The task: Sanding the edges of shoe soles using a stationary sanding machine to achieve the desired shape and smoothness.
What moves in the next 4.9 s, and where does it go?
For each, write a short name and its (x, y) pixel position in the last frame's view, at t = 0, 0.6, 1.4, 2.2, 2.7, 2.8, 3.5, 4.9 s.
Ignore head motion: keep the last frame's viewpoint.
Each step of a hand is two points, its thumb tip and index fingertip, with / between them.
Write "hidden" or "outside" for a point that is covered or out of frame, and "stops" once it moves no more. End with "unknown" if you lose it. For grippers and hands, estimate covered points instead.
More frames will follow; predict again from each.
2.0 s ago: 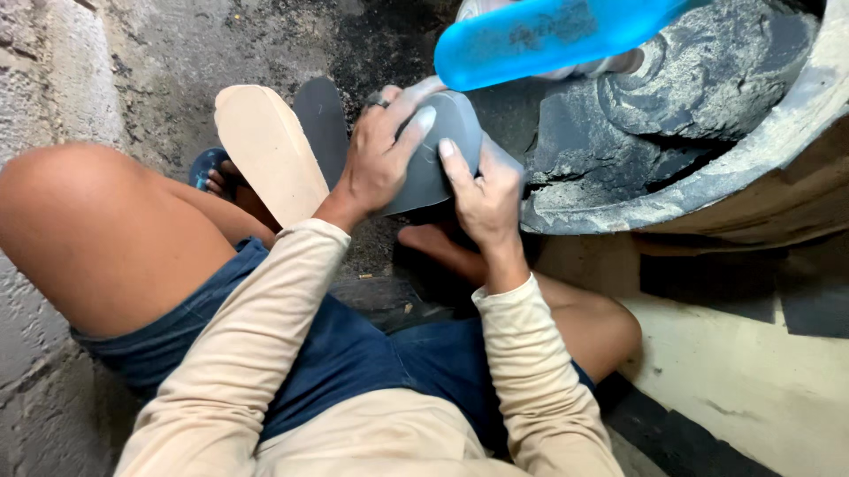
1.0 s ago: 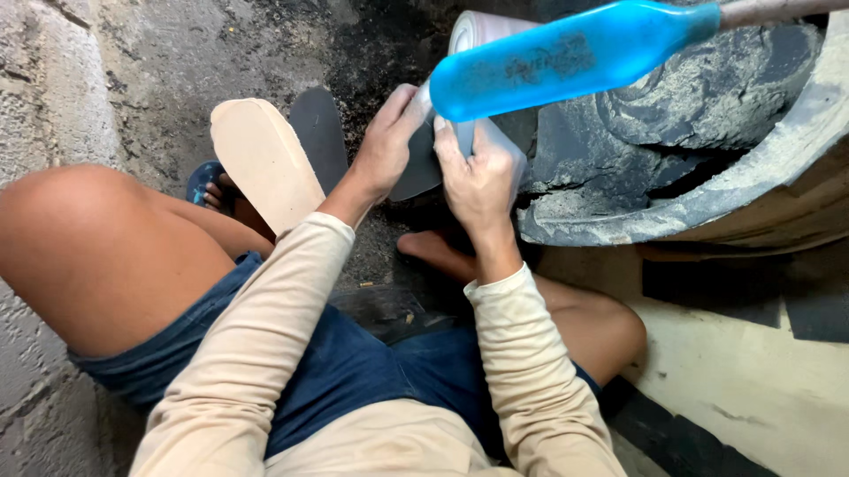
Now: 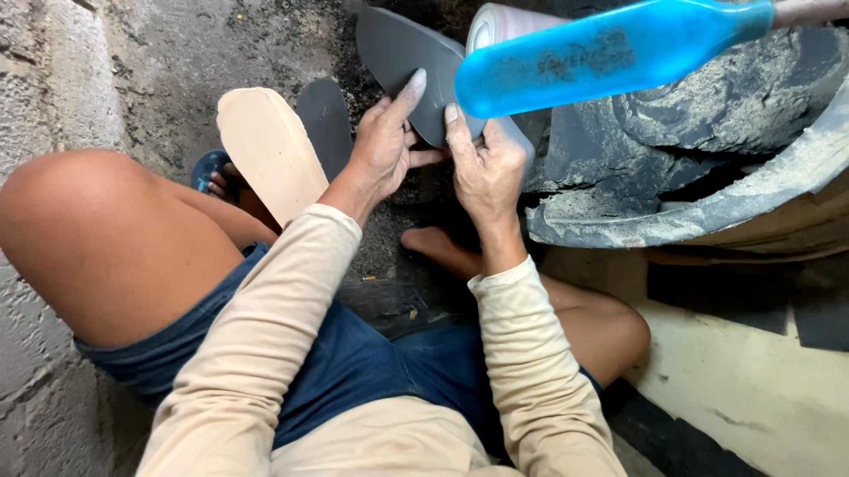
dark gray shoe sole: (422, 77) (451, 79) (432, 174) (388, 201) (432, 149) (449, 146) (471, 200) (444, 172)
left hand: (420, 77)/(435, 82) (441, 95)/(449, 81) (386, 108)/(378, 100) (353, 164)/(345, 111) (407, 33)/(383, 30) (423, 25)/(442, 17) (461, 94)/(484, 70) (446, 85)/(468, 85)
right hand: (455, 111)/(474, 154) (473, 143)/(477, 170) (480, 264)/(474, 249) (442, 270)/(403, 261) (443, 249)/(460, 224) (456, 243)/(475, 222) (458, 305)/(489, 286) (458, 130)/(459, 141)

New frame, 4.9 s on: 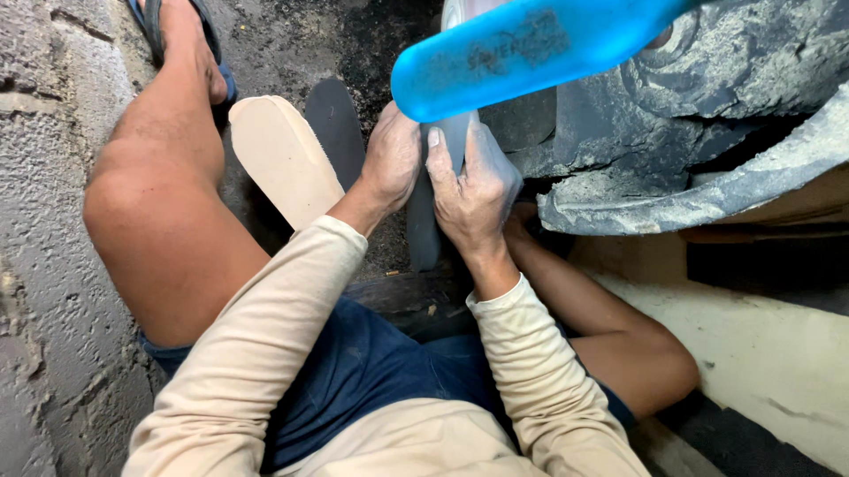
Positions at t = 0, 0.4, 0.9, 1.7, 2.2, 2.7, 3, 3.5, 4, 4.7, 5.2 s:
dark gray shoe sole: (431, 172) (444, 154) (407, 137) (399, 88) (399, 49) (441, 79) (454, 108) (449, 157) (441, 112) (472, 186) (428, 195)
left hand: (425, 80)/(451, 77) (442, 107)/(458, 86) (406, 65)/(416, 88) (382, 70)/(327, 22) (404, 59)/(420, 67) (428, 92)/(439, 76) (440, 118)/(454, 97) (435, 132)/(412, 115) (389, 25)/(429, 33) (443, 97)/(455, 97) (413, 130)/(399, 98)
right hand: (438, 128)/(443, 138) (430, 158)/(456, 182) (430, 100)/(456, 139) (433, 129)/(434, 134) (434, 103)/(440, 110) (458, 145)/(468, 156) (470, 178)/(485, 190) (464, 247)/(500, 241) (475, 183)/(490, 197) (483, 301)/(507, 288) (433, 251)/(446, 215)

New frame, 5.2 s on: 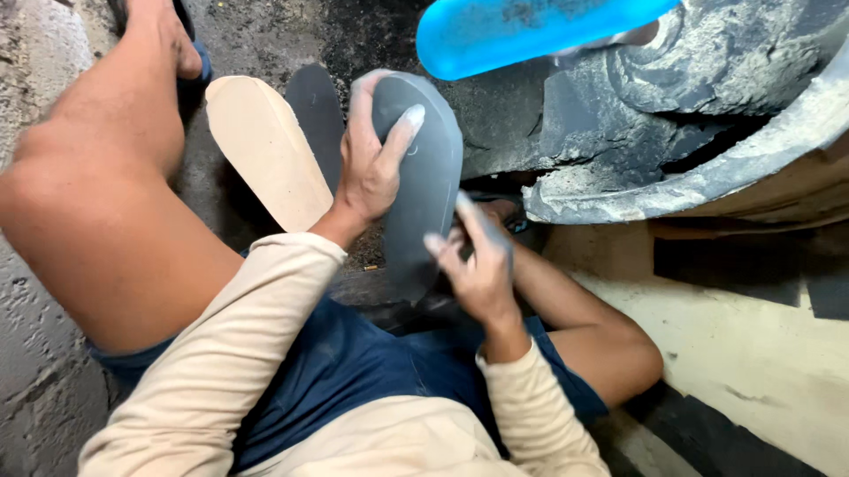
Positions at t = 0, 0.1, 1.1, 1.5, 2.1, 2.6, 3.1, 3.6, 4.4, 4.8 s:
dark gray shoe sole: (421, 179) (419, 155) (449, 151) (441, 150) (418, 124) (430, 103) (390, 39) (420, 44) (472, 136) (465, 222)
left hand: (410, 112)/(395, 80) (394, 77)/(394, 42) (436, 74)/(455, 41) (449, 135)/(448, 89) (418, 54)/(422, 78) (435, 66)/(435, 19) (388, 38)/(418, 57) (408, 52)/(419, 51) (463, 138)/(452, 125) (445, 195)/(422, 161)
right hand: (424, 235)/(437, 201) (426, 154)/(426, 147) (447, 159)/(455, 160) (429, 207)/(449, 218) (452, 83)/(464, 126) (446, 121)/(464, 93) (429, 86)/(433, 109) (448, 108)/(458, 141) (479, 227)/(500, 217) (511, 338)/(497, 328)

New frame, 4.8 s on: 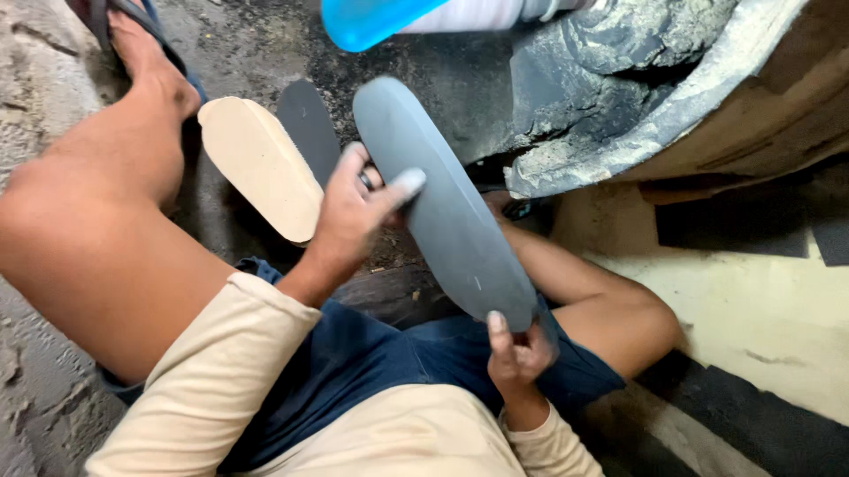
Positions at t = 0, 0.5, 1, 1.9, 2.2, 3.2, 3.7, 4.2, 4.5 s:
dark gray shoe sole: (446, 205) (422, 210) (412, 198) (402, 153) (407, 143) outside hidden hidden hidden
dark gray shoe sole: (312, 133) (312, 133) (312, 133) (312, 133) (312, 133) (312, 133) (312, 133) (312, 133) (332, 141)
left hand: (419, 178)/(399, 151) (292, 120)/(350, 131) (342, 122)/(342, 123) (403, 69)/(420, 72) (401, 47)/(420, 54) (320, 141)/(315, 124) (343, 156)/(335, 147) (317, 147)/(310, 141) (313, 143)/(306, 139)
right hand: (507, 317)/(491, 307) (483, 290)/(468, 291) (529, 279)/(455, 285) (409, 84)/(418, 89) (418, 80)/(426, 84) outside unknown

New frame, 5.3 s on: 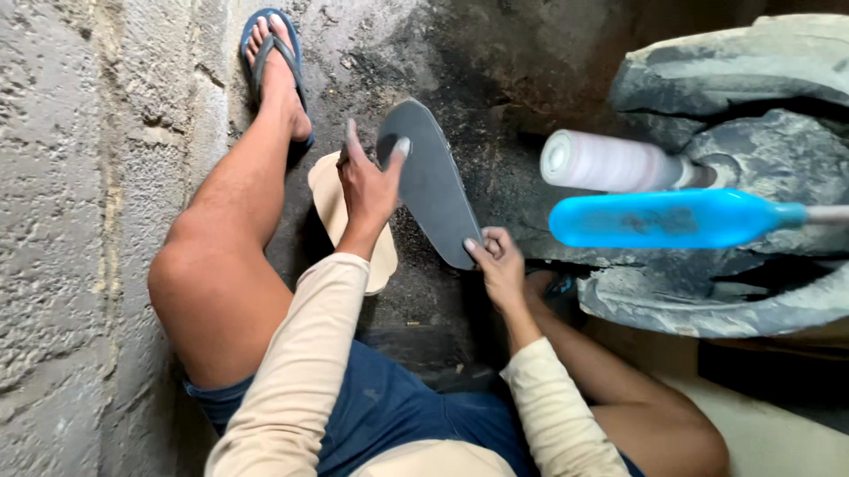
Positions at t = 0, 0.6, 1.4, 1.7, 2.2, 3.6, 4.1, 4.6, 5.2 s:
dark gray shoe sole: (430, 183) (463, 191) (503, 123) (522, 163) (530, 205) (542, 217) (546, 257) (534, 229) (549, 255)
left hand: (403, 143)/(349, 120) (459, 133)/(437, 138) (495, 102)/(489, 98) (508, 110)/(506, 104) (524, 148)/(524, 143) (508, 136)/(518, 139) (527, 174)/(535, 182) (503, 157)/(503, 169) (523, 174)/(530, 178)
right hand: (469, 242)/(479, 234) (521, 254)/(518, 241) (528, 199)/(533, 223) (544, 251)/(547, 266) (547, 302)/(559, 316) (562, 304)/(581, 313) (563, 366)/(573, 379) (554, 322)/(585, 304) (564, 359)/(591, 355)

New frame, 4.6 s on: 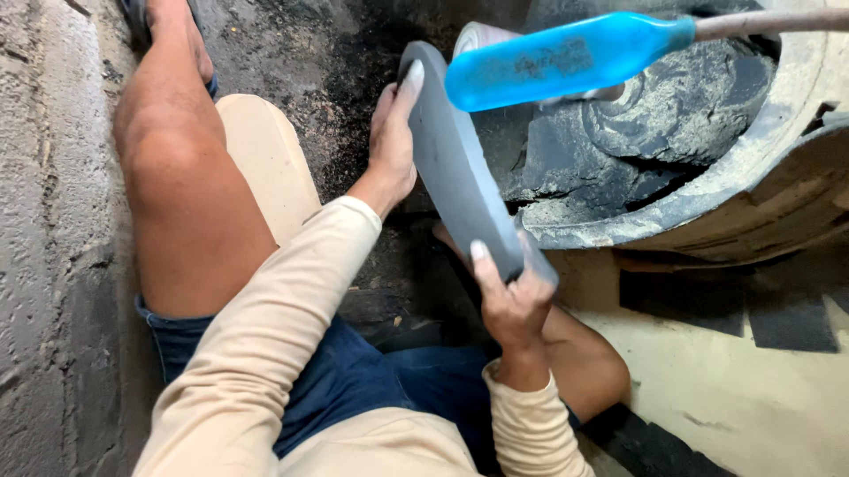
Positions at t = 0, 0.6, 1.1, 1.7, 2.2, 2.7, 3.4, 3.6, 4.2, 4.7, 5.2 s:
dark gray shoe sole: (459, 166) (475, 190) (433, 218) (422, 175) (421, 171) (425, 168) (410, 144) (409, 137) (439, 136) (399, 83) (421, 93)
left hand: (415, 74)/(419, 94) (438, 92)/(446, 99) (457, 162)/(443, 125) (426, 97)/(423, 136) (429, 86)/(437, 113) (427, 76)/(453, 99) (413, 94)/(399, 95) (412, 84)/(404, 113) (451, 116)/(426, 86) (402, 75)/(405, 90) (429, 92)/(428, 85)
right hand: (478, 248)/(508, 229) (488, 283)/(515, 277) (409, 332)/(428, 293) (442, 124)/(448, 127) (447, 108)/(460, 152) (451, 109)/(472, 153) (439, 122)/(442, 132) (443, 110)/(463, 152) (456, 171)/(464, 168) (437, 120)/(441, 123) (452, 159)/(458, 149)

